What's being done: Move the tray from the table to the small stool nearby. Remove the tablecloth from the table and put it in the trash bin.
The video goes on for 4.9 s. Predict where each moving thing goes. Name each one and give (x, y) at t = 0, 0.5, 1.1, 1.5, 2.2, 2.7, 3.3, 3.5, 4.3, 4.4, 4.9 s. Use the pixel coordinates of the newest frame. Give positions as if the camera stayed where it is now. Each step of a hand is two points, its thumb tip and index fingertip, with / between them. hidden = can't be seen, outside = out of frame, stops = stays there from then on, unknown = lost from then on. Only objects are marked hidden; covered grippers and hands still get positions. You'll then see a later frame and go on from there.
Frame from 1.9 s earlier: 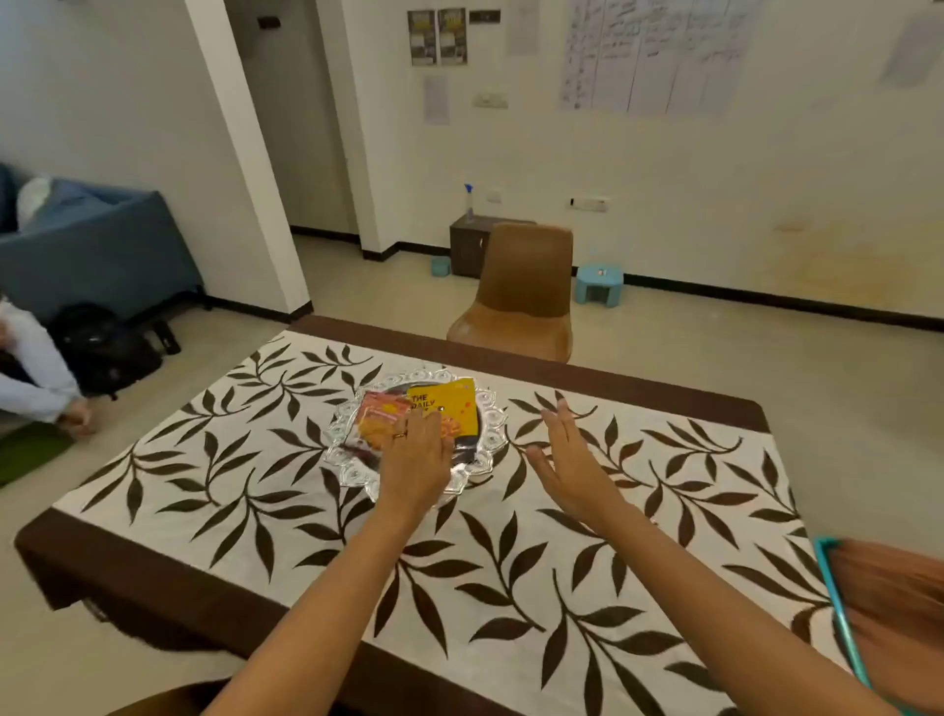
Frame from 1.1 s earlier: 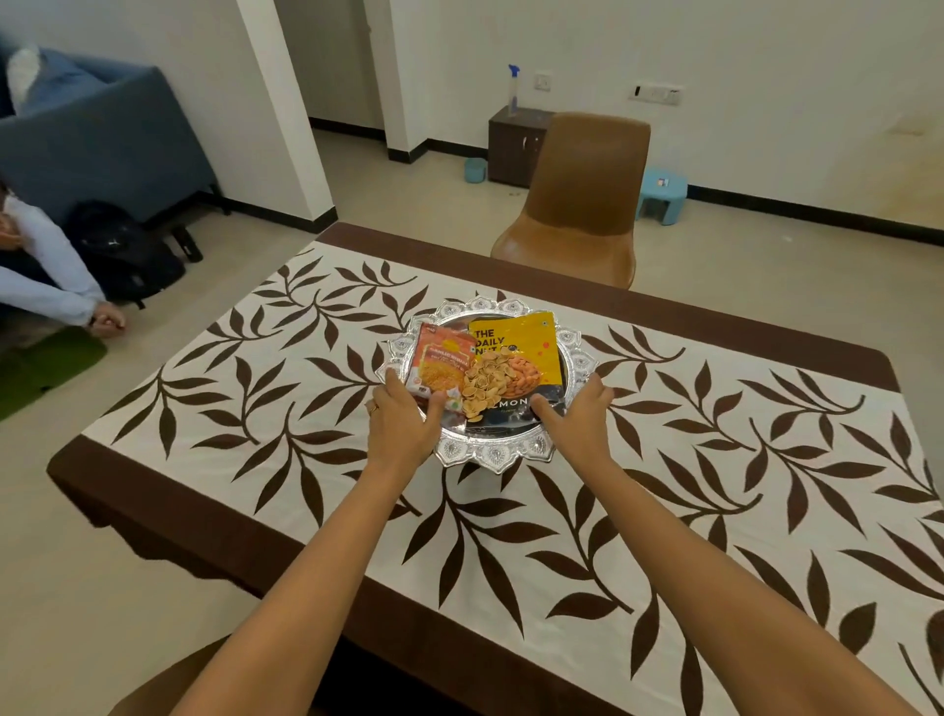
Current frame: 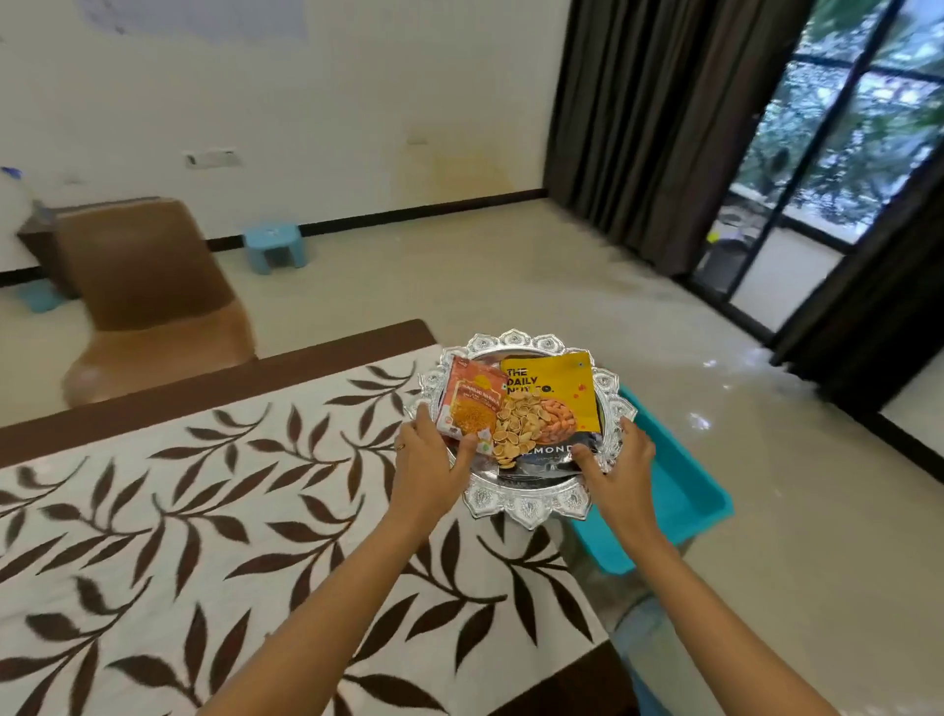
silver tray with snack packets: (521, 424) (664, 445) (636, 484) (631, 487) stops
brown and white leaf-patterned tablecloth: (251, 531) (251, 531) (251, 531) (251, 531) (251, 531) (251, 531) (164, 648) (171, 634) (181, 598) (178, 596) (191, 599)
left hand: (479, 431)/(428, 401) (632, 442)/(596, 419) (602, 505)/(576, 465) (600, 518)/(574, 471) (517, 482)/(498, 450) (278, 631)/(228, 597) (196, 672)/(77, 675) (212, 665)/(130, 620) (150, 591)/(129, 589) (131, 603)/(50, 647) (280, 575)/(236, 536)
right hand: (582, 443)/(615, 414) (717, 477)/(744, 462) (681, 496)/(693, 487) (675, 500)/(687, 488) (573, 502)/(587, 480) (387, 634)/(455, 576) (335, 583)/(429, 541) (321, 584)/(384, 525) (265, 583)/(267, 531) (269, 593)/(258, 547) (279, 649)/(230, 654)

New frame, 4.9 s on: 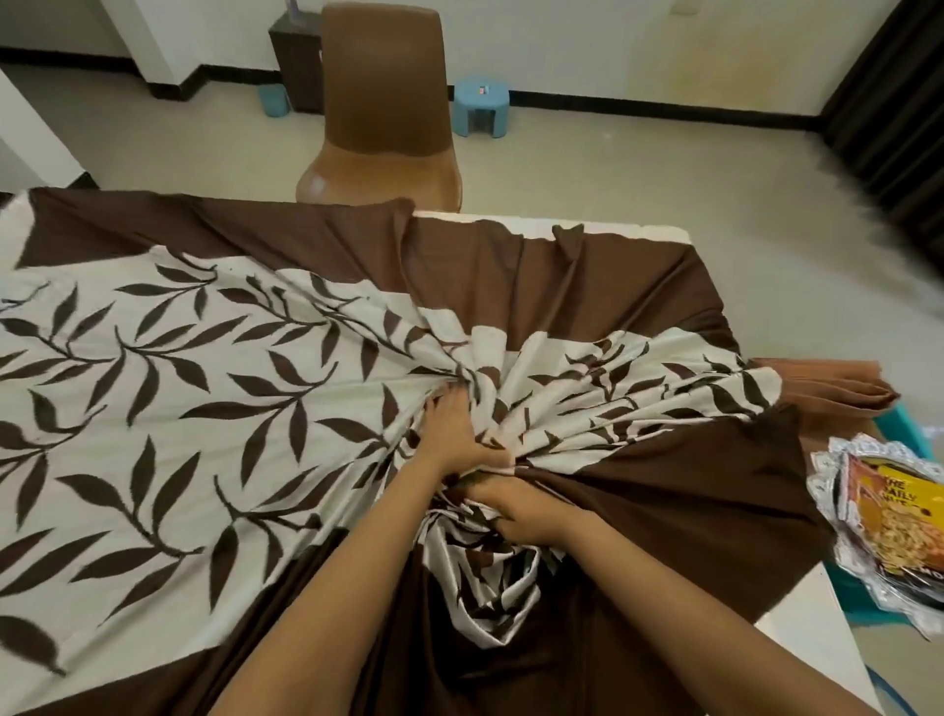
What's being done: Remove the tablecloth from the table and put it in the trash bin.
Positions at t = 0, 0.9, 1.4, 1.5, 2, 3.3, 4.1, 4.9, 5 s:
brown and white leaf-patterned tablecloth: (428, 428) (410, 435) (406, 427) (398, 428) (338, 446) (349, 464) (406, 423) (426, 405) (431, 402)
left hand: (516, 446)/(469, 386) (466, 439)/(472, 378) (456, 447)/(477, 402) (468, 461)/(492, 445) (451, 492)/(451, 473) (495, 434)/(423, 454) (469, 497)/(496, 486) (493, 437)/(404, 401) (491, 459)/(405, 392)
right hand: (500, 515)/(452, 496) (590, 517)/(569, 518) (566, 422)/(640, 458) (532, 387)/(609, 411) (456, 417)/(488, 379) (470, 508)/(468, 477) (500, 401)/(554, 387) (453, 509)/(455, 451) (456, 517)/(447, 472)

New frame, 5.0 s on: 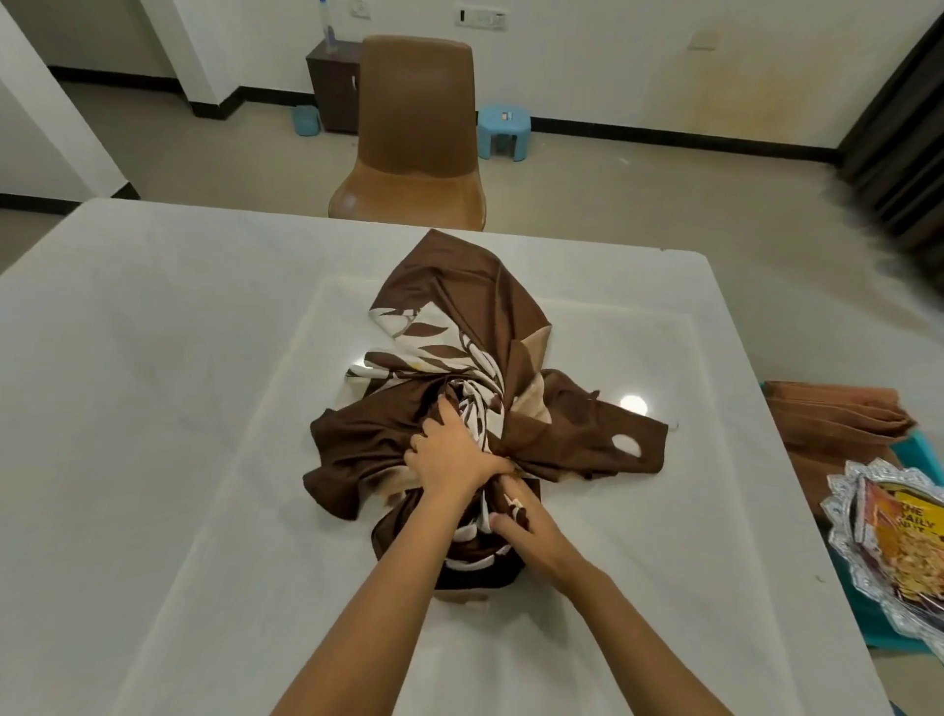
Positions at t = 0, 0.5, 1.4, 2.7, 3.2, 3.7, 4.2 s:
brown and white leaf-patterned tablecloth: (465, 406) (470, 437) (435, 463) (431, 512) (485, 489) (603, 538) outside
left hand: (520, 463)/(439, 396) (484, 497)/(478, 427) (458, 499)/(461, 380) (445, 501)/(386, 453) (450, 442)/(404, 480) (635, 466)/(560, 470) outside
right hand: (487, 515)/(479, 472) (540, 414)/(589, 420) (472, 483)/(476, 441) (495, 515)/(499, 442) (509, 489)/(562, 430) (602, 591)/(643, 531) outside

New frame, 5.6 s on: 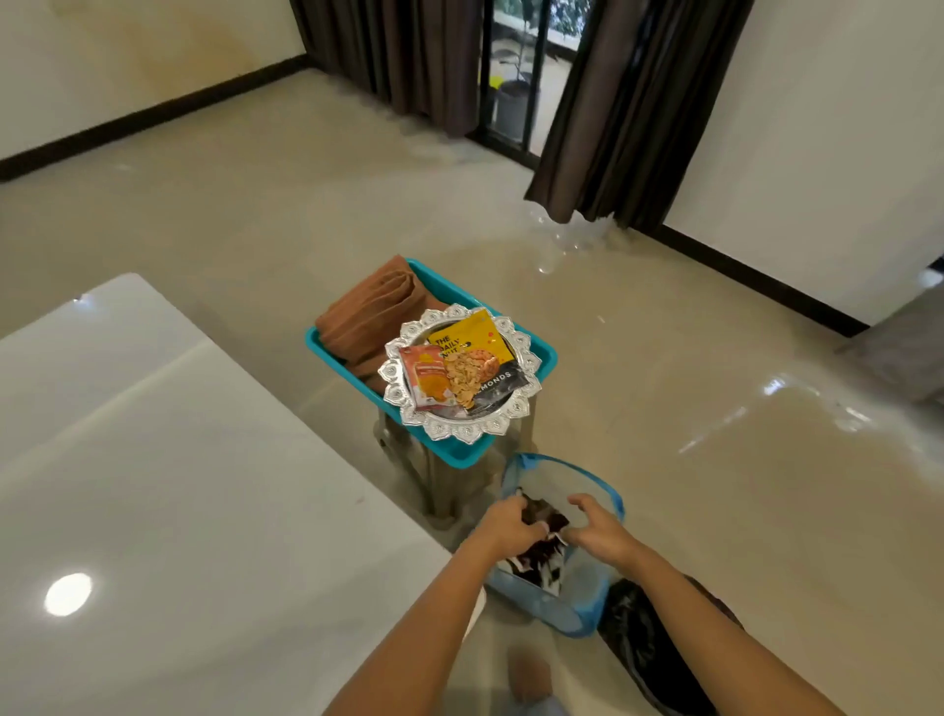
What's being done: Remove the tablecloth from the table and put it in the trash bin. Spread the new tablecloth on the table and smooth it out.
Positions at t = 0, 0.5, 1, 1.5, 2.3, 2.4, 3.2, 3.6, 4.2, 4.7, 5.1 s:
brown and white leaf-patterned tablecloth: (537, 546) (506, 519) hidden hidden hidden hidden hidden hidden hidden hidden hidden
plain orange-brown tablecloth: (373, 317) (373, 317) (374, 311) (381, 326) (195, 178) (90, 220) (82, 659) (128, 667) (161, 666) (139, 685) outside
left hand: (542, 524)/(525, 510) (426, 383)/(411, 374) (356, 333)/(314, 312) (347, 319)/(342, 311) (148, 163)/(130, 149) (7, 187)/outside outside outside outside outside outside
right hand: (560, 533)/(569, 497) (451, 391)/(456, 361) (407, 295)/(393, 259) (398, 324)/(382, 269) (211, 163)/(213, 143) (115, 165)/(103, 140) (116, 700)/(210, 557) (221, 631)/(236, 556) outside/(90, 624) (39, 692)/(75, 673) (42, 570)/outside

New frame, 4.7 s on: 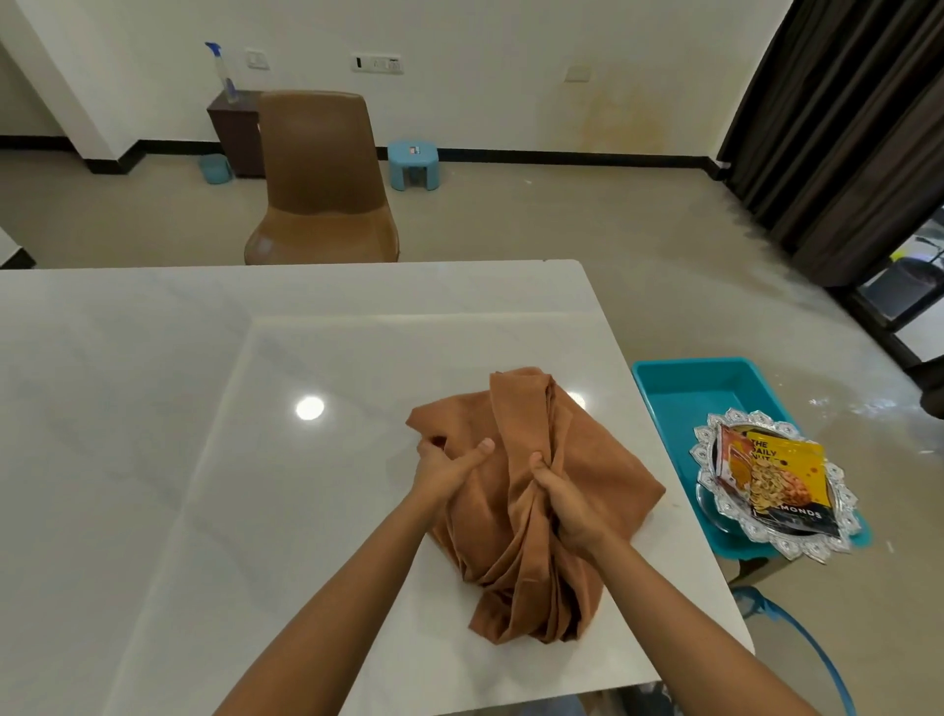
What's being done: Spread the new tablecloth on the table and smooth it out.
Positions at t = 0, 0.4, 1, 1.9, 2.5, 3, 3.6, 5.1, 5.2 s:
plain orange-brown tablecloth: (528, 495) (469, 447) (434, 447) (444, 479) (483, 505) (480, 497) (458, 468) (455, 474) (427, 480)
left hand: (485, 442)/(441, 441) (326, 427)/(318, 427) (240, 428)/(208, 411) (277, 604)/(266, 569) (291, 518)/(268, 558) (328, 474)/(290, 439) (416, 495)/(390, 452) (299, 470)/(281, 462) (150, 478)/(134, 473)
right hand: (528, 455)/(525, 460) (596, 400)/(581, 387) (581, 359)/(595, 355) (595, 506)/(586, 476) (642, 505)/(629, 460) (499, 515)/(524, 463) (570, 488)/(614, 461) (487, 510)/(490, 479) (504, 511)/(510, 478)

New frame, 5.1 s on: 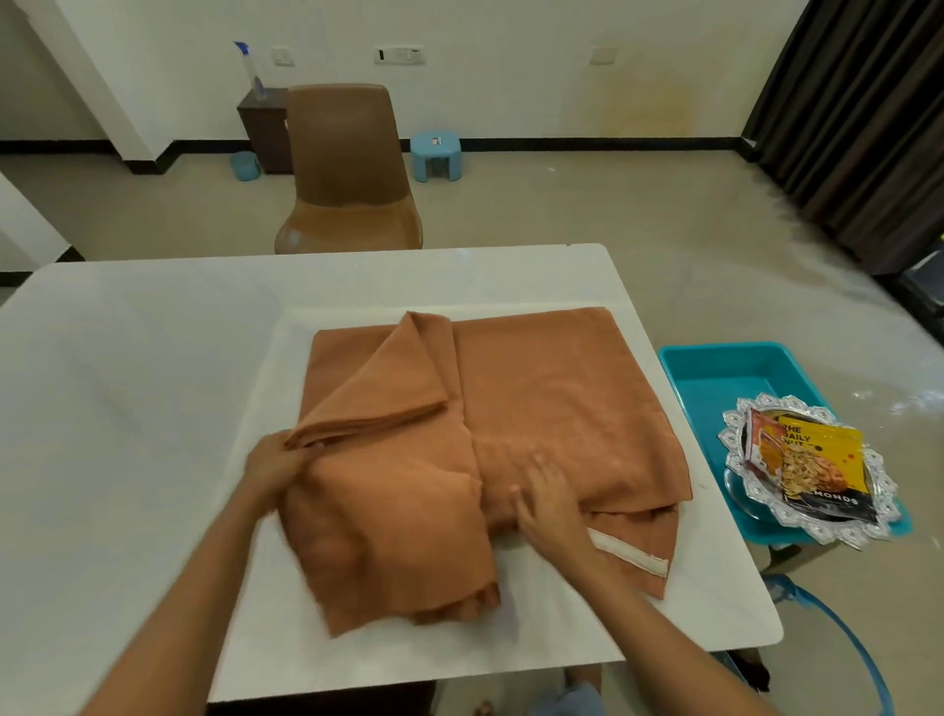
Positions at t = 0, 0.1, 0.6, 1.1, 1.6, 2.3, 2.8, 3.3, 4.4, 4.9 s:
plain orange-brown tablecloth: (479, 450) (452, 456) (386, 469) (372, 461) (403, 443) (382, 381) (392, 381) (403, 427) (411, 474) (476, 482)
left hand: (331, 442)/(314, 436) (196, 448)/(181, 444) (276, 487)/(256, 458) (254, 544)/(194, 514) (372, 461)/(350, 416) (400, 392)/(360, 374) (399, 385)/(359, 369) (415, 436)/(396, 416) (445, 547)/(427, 490) (441, 503)/(395, 457)
right hand: (511, 485)/(514, 456) (528, 487)/(534, 457) (531, 485)/(544, 456) (608, 413)/(625, 389) (514, 421)/(569, 400) (492, 319)/(522, 292) (425, 414)/(468, 380) (462, 425)/(499, 393) (524, 517)/(537, 480) (757, 431)/(749, 403)

